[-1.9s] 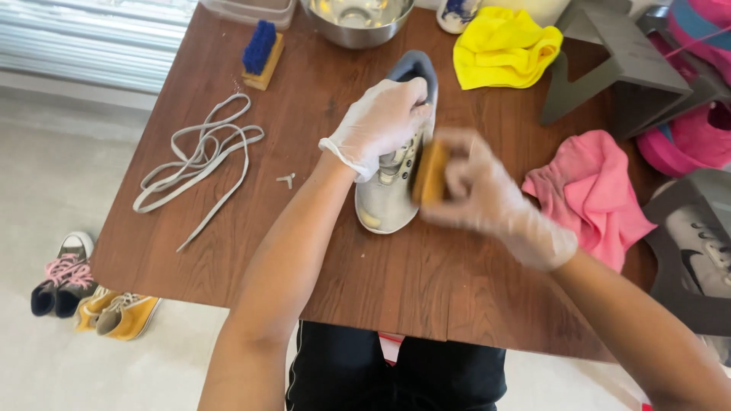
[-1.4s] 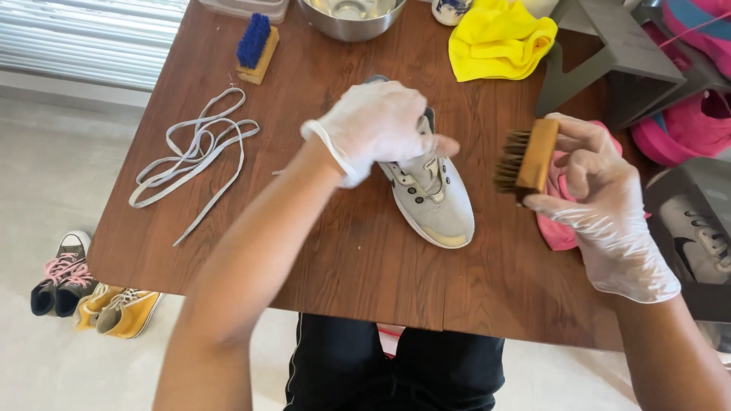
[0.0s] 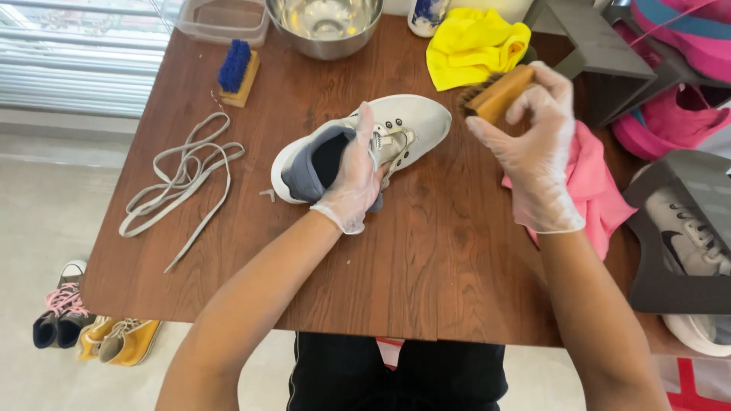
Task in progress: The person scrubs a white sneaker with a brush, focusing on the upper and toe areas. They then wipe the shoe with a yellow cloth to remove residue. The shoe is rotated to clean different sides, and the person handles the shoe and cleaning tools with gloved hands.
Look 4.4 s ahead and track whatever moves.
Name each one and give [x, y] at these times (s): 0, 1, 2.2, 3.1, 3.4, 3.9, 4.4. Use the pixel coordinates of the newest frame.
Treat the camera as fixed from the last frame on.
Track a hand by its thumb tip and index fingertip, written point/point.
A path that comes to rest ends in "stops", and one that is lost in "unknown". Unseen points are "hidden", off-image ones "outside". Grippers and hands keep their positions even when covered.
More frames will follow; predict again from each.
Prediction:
white sneaker with blue-gray collar: [363, 148] [349, 139] [350, 138] [345, 134] stops
wooden brush with brown bristles: [496, 95] [420, 114] [325, 144] [427, 92] [449, 95] [424, 109] [434, 98]
left hand: [364, 106]/[399, 116] [365, 114]/[380, 123] [400, 156]/[405, 135] [394, 150]/[384, 138] [388, 153]/[379, 148] [387, 143]/[381, 142] [388, 124]/[378, 119]
right hand: [471, 124]/[511, 126] [402, 139]/[446, 129] [324, 157]/[328, 109] [412, 114]/[440, 68] [417, 126]/[475, 66] [411, 141]/[441, 87] [422, 136]/[452, 107]

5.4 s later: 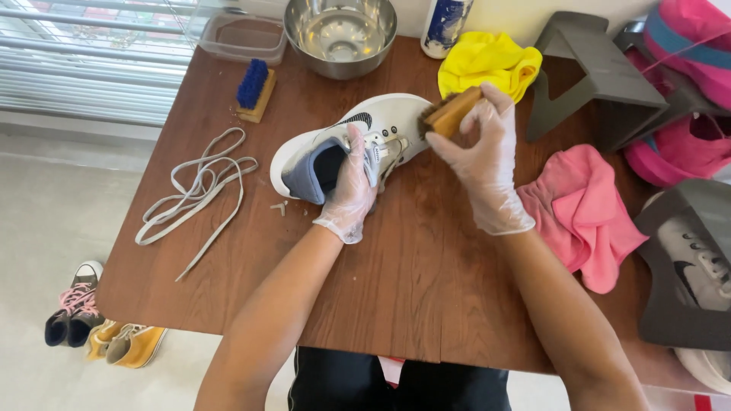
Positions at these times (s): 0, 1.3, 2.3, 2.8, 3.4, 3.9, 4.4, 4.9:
white sneaker with blue-gray collar: [352, 146] [346, 149] [348, 147] [351, 145] [338, 127] [337, 132] [344, 137] [346, 137]
wooden brush with brown bristles: [450, 114] [429, 119] [434, 114] [453, 119] [398, 160] [396, 152] [445, 113] [446, 126]
left hand: [353, 108]/[386, 120] [352, 105]/[387, 135] [359, 121]/[381, 118] [349, 125]/[378, 117] [258, 102]/[322, 105] [261, 98]/[325, 104] [295, 101]/[342, 114] [404, 166]/[381, 142]
right hand: [424, 146]/[464, 141] [415, 153]/[448, 142] [414, 158]/[444, 142] [435, 156]/[465, 140] [391, 189]/[416, 167] [384, 180]/[414, 164] [420, 153]/[457, 149] [426, 154]/[470, 148]

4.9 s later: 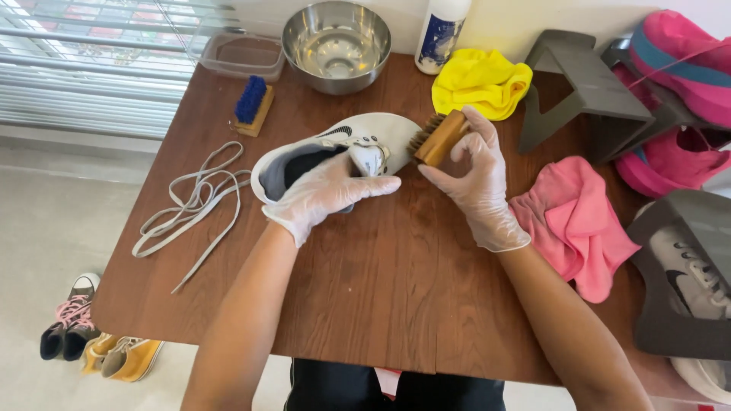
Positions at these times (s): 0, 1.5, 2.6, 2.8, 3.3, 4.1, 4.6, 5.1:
wooden brush with brown bristles: [437, 138] [363, 185] [446, 115] [387, 166] [401, 155] [375, 185] [399, 150] [403, 150]
left hand: [396, 178]/[375, 155] [341, 108]/[345, 122] [345, 111]/[350, 125] stops
right hand: [419, 166]/[461, 159] [358, 214]/[389, 197] [418, 143]/[460, 145] [377, 194]/[414, 184] [388, 183]/[427, 176] [373, 221]/[402, 197] [387, 182]/[421, 173] [390, 183]/[424, 173]

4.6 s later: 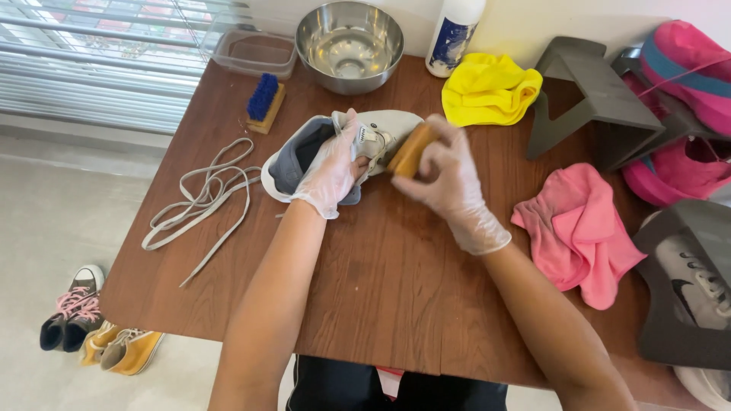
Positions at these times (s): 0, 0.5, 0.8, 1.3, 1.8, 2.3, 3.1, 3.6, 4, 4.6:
wooden brush with brown bristles: [410, 151] [414, 150] [416, 153] [432, 136] [397, 171] [381, 179] [412, 146] [432, 121] [433, 118] [413, 155]
right hand: [396, 182]/[431, 174] [399, 182]/[434, 174] [404, 184]/[436, 175] [409, 166]/[445, 165] [384, 199]/[417, 189] [376, 207]/[409, 196] [395, 174]/[432, 167] [408, 148]/[447, 149] [404, 150]/[441, 148] [403, 180]/[436, 168]

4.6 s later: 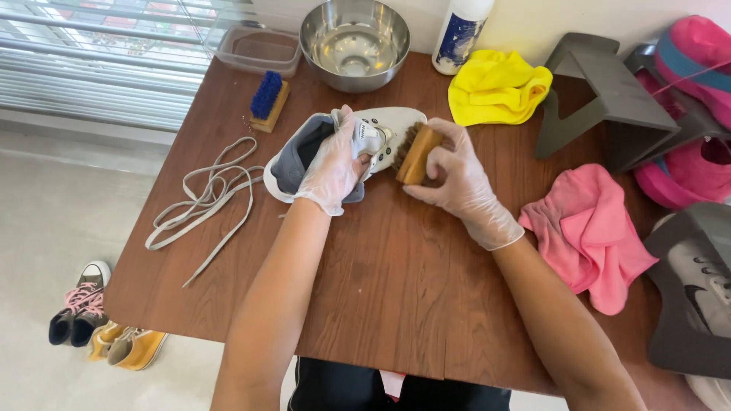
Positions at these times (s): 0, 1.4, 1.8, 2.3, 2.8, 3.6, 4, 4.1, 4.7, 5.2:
wooden brush with brown bristles: [417, 154] [409, 148] [442, 117] [403, 168] [419, 141] [426, 129] [433, 125] [431, 129] [425, 126] [411, 124]
left hand: [349, 104]/[358, 123] [353, 100]/[363, 123] [354, 108]/[363, 128] [353, 107]/[365, 126] [352, 106]/[365, 127] [350, 99]/[361, 119] [351, 103]/[364, 123] [351, 102]/[364, 124] [354, 93]/[361, 116] [368, 113]/[366, 151]
right hand: [407, 180]/[441, 168] [399, 177]/[426, 159] [424, 156]/[454, 149] [399, 196]/[429, 176] [407, 180]/[437, 153] [412, 167]/[441, 137] [416, 159]/[446, 131] [411, 168]/[439, 135] [408, 150]/[442, 122] [390, 150]/[425, 128]

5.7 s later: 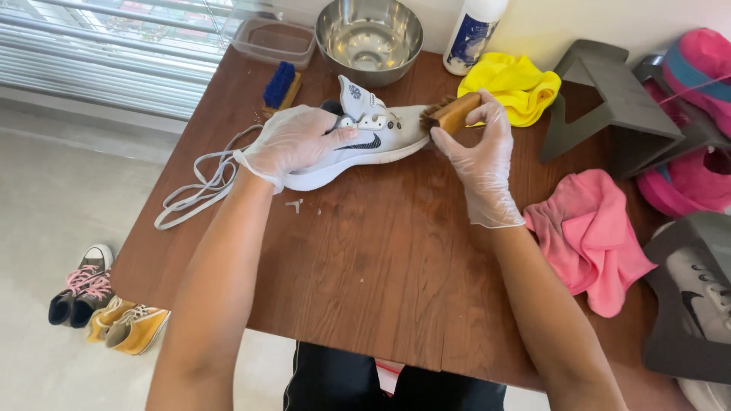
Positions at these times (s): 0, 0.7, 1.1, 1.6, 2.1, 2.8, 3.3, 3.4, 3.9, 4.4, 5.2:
white sneaker with blue-gray collar: [348, 142] [367, 148] [376, 140] [373, 139] [374, 138] [376, 151] [378, 146] [374, 144] stops
wooden brush with brown bristles: [452, 114] [390, 149] [378, 173] [365, 184] [355, 195] [419, 136] [408, 152] [454, 121] [435, 137] [440, 183] [409, 218]
left hand: [358, 133]/[331, 151] [367, 124]/[354, 159] [373, 126]/[359, 162] [364, 125]/[357, 160] [368, 134]/[362, 166] [366, 136]/[355, 171] [356, 134]/[349, 167] [354, 132]/[348, 165] [351, 128]/[347, 157] stops
right hand: [433, 131]/[472, 124] [380, 180]/[415, 157] [367, 205]/[400, 181] [351, 211]/[390, 195] [346, 225]/[384, 209] [399, 168]/[440, 159] [382, 183]/[428, 171] [424, 149]/[469, 148] [417, 160]/[460, 160] [431, 203]/[447, 114] [393, 236]/[412, 144]

